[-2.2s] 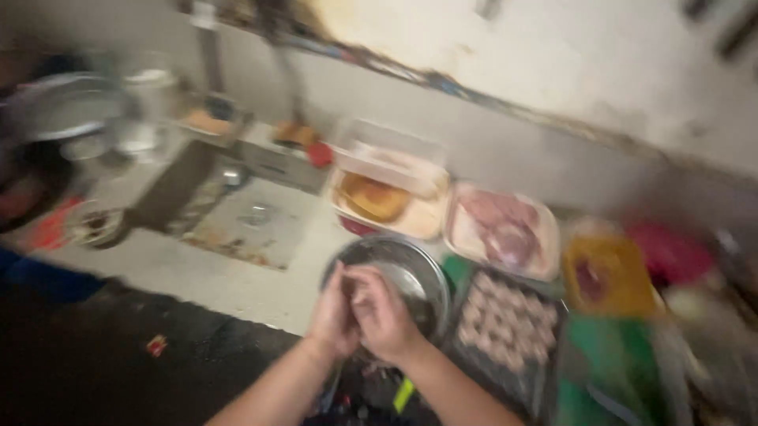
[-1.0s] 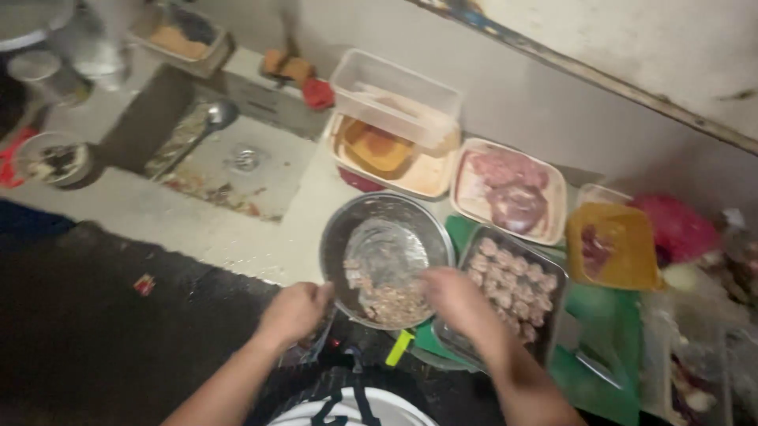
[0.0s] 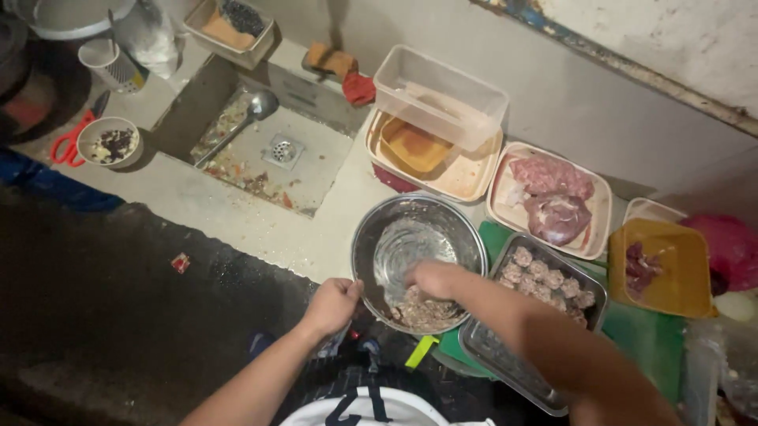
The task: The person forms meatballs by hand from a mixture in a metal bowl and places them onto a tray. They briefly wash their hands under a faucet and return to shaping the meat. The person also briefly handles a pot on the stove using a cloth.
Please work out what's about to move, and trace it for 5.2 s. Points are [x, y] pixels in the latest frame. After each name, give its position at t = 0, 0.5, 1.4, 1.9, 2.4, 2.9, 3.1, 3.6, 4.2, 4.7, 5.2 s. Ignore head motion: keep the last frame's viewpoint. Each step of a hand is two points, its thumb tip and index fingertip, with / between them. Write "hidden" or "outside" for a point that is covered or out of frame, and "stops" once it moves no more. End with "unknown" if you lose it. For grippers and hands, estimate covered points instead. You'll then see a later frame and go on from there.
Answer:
raw meatball: hidden [387, 281] [423, 263] [361, 270] [384, 275] [434, 299] [456, 309] [507, 309] [497, 325] hidden hidden
left hand: [359, 284]/[364, 301] [358, 280]/[357, 295] [402, 238]/[411, 232] [343, 231]/[373, 253] [385, 244]/[397, 245] [397, 239]/[400, 240] [465, 298]/[475, 284] [498, 299]/[506, 304] [386, 274]/[378, 276] [366, 299]/[372, 318] [367, 300]/[375, 321]
right hand: [417, 296]/[408, 286] [387, 290]/[379, 280] [433, 228]/[416, 256] [390, 313]/[385, 310] [390, 277]/[386, 256] [417, 284]/[412, 285] [453, 263]/[436, 277] [536, 296]/[506, 277] [486, 321]/[493, 308] [409, 309]/[410, 305] [386, 314]/[378, 303]

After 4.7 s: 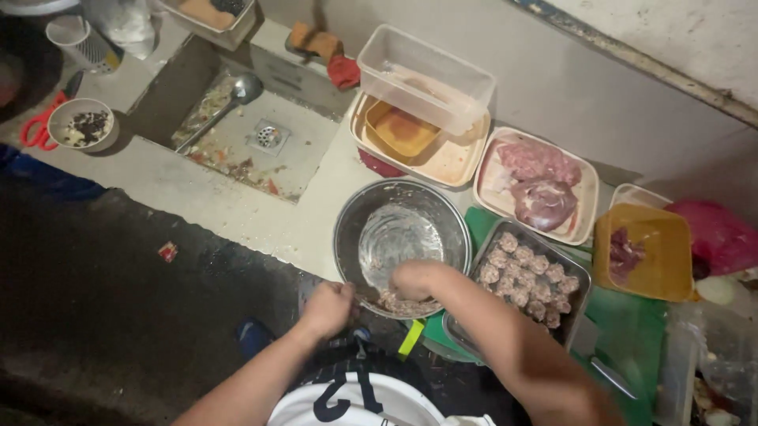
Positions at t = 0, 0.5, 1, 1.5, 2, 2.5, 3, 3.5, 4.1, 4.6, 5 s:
raw meatball: hidden [370, 288] [383, 261] [478, 271] [481, 292] [405, 256] [431, 273] [539, 304] hidden hidden hidden
left hand: [350, 285]/[356, 303] [350, 285]/[358, 307] [380, 241]/[390, 235] [456, 254]/[452, 246] [474, 266]/[481, 269] [416, 243]/[411, 236] [414, 224]/[443, 241] [541, 273]/[536, 252] [362, 277]/[347, 299] [363, 290]/[375, 313] [364, 291]/[376, 313]
right hand: [394, 295]/[395, 291] [369, 300]/[362, 289] [384, 259]/[376, 242] [458, 268]/[463, 252] [477, 296]/[478, 284] [472, 258]/[462, 251] [450, 249]/[436, 238] [546, 267]/[538, 292] [467, 292]/[461, 279] [388, 303]/[392, 301] [402, 297]/[408, 298]

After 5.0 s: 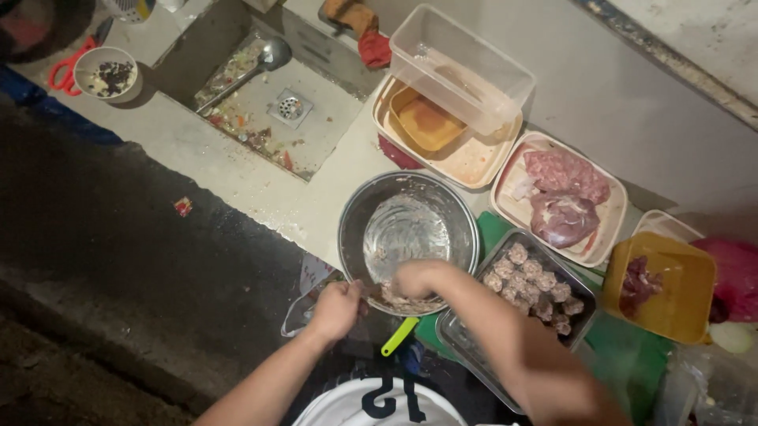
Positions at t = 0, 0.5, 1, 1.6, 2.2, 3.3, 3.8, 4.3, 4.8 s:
raw meatball: hidden [370, 281] [383, 270] [458, 284] hidden [457, 283] [510, 341] [491, 336] hidden
left hand: [359, 283]/[367, 307] [358, 283]/[365, 301] [345, 248]/[371, 247] [468, 280]/[466, 271] [347, 280]/[345, 295] [430, 273]/[436, 282] [472, 292]/[475, 287] [355, 275]/[351, 276] [357, 283]/[367, 306]
right hand: [396, 295]/[402, 296] [366, 283]/[364, 289] [390, 286]/[379, 254] [481, 251]/[450, 285] [380, 266]/[379, 258] [461, 286]/[451, 284] [519, 347]/[517, 333] [494, 327]/[495, 321] [400, 281]/[410, 278]

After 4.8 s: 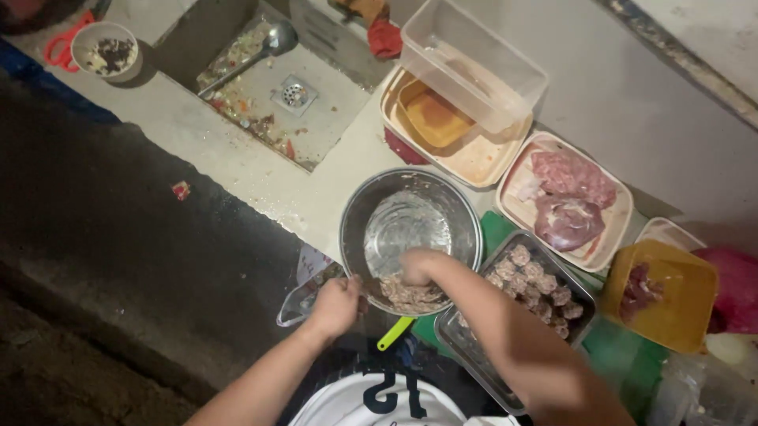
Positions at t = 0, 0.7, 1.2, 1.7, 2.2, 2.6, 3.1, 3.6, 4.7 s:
raw meatball: hidden [396, 251] [447, 257] [481, 257] [442, 276] [555, 329] [503, 357] hidden hidden
raw meatball: hidden hidden hidden hidden hidden hidden hidden [388, 258] [459, 285]
left hand: [358, 279]/[368, 303] [417, 292]/[383, 225] [450, 286]/[442, 251] [440, 278]/[432, 265] [439, 227]/[451, 242] [498, 300]/[502, 282] [425, 271]/[423, 266] [352, 278]/[348, 293] [458, 303]/[463, 280]
right hand: [401, 278]/[411, 275] [402, 256]/[401, 234] [447, 289]/[458, 236] [466, 274]/[466, 252] [458, 289]/[454, 270] [559, 291]/[541, 312] [502, 368]/[506, 348] [427, 279]/[418, 256] [447, 291]/[458, 257]

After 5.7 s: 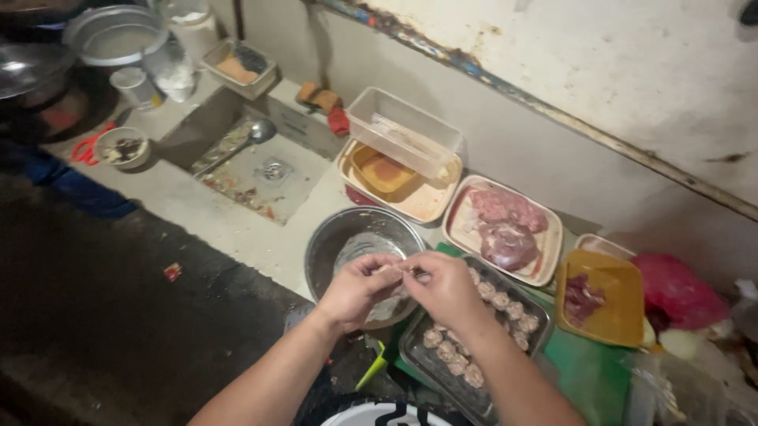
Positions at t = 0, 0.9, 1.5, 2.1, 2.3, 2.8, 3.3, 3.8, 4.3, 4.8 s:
round metal mixing bowl: [366, 266] [366, 266] [366, 266] [366, 266] [370, 264] [368, 267] [368, 267] [368, 267] [376, 276] [381, 278]
raw meatball: [396, 272] [433, 291] [495, 388] hidden hidden hidden hidden hidden hidden hidden
raw meatball: hidden hidden hidden [368, 278] [361, 280] [343, 278] [459, 323] [422, 356] stops
left hand: [400, 269]/[399, 260] [425, 254]/[444, 268] [454, 289]/[452, 279] [313, 295]/[308, 315] [312, 286]/[316, 304] [331, 238]/[352, 255] [434, 285]/[431, 283] [324, 292]/[313, 305] [317, 289]/[318, 297] [323, 288]/[323, 275]
right hand: [402, 277]/[397, 270] [466, 277]/[456, 269] [493, 393]/[490, 386] [377, 285]/[375, 276] [361, 287]/[362, 277] [354, 281]/[340, 255] [458, 293]/[453, 301] [423, 332]/[409, 318] [334, 309]/[333, 310] [349, 319]/[352, 322]

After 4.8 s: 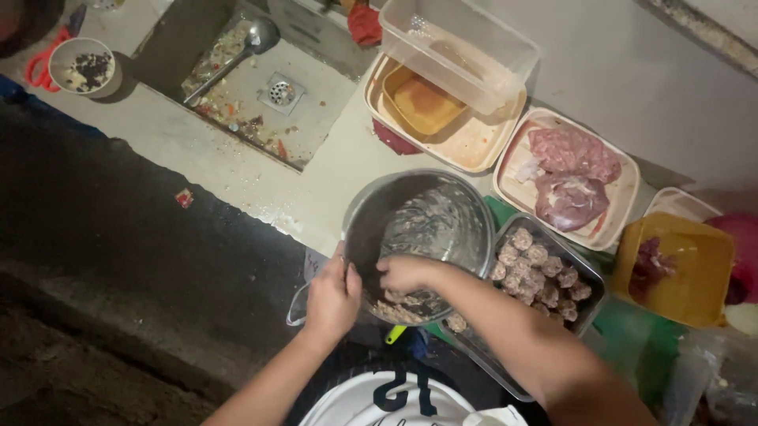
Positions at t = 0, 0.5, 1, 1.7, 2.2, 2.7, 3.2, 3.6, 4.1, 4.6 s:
round metal mixing bowl: [418, 246] [409, 237] [409, 237] [409, 237] [409, 237] [409, 237] [409, 237] [409, 229] [408, 229] [428, 226]
raw meatball: [392, 291] [402, 235] [469, 264] [425, 254] [442, 248] [512, 335] [477, 336] stops
left hand: [352, 265]/[351, 244] [384, 265]/[356, 237] [464, 293]/[461, 285] [419, 218]/[427, 219] [433, 204]/[459, 209] [551, 320]/[550, 305] [330, 236]/[316, 246] [338, 224]/[336, 231] [342, 231]/[335, 236] [364, 229]/[356, 219]
right hand: [378, 281]/[380, 282] [408, 236]/[407, 222] [451, 276]/[464, 246] [436, 260]/[433, 249] [458, 251]/[443, 231] [519, 316]/[505, 329] [470, 303]/[460, 284] [362, 225]/[360, 211] [358, 261]/[366, 262] [391, 252]/[388, 250]

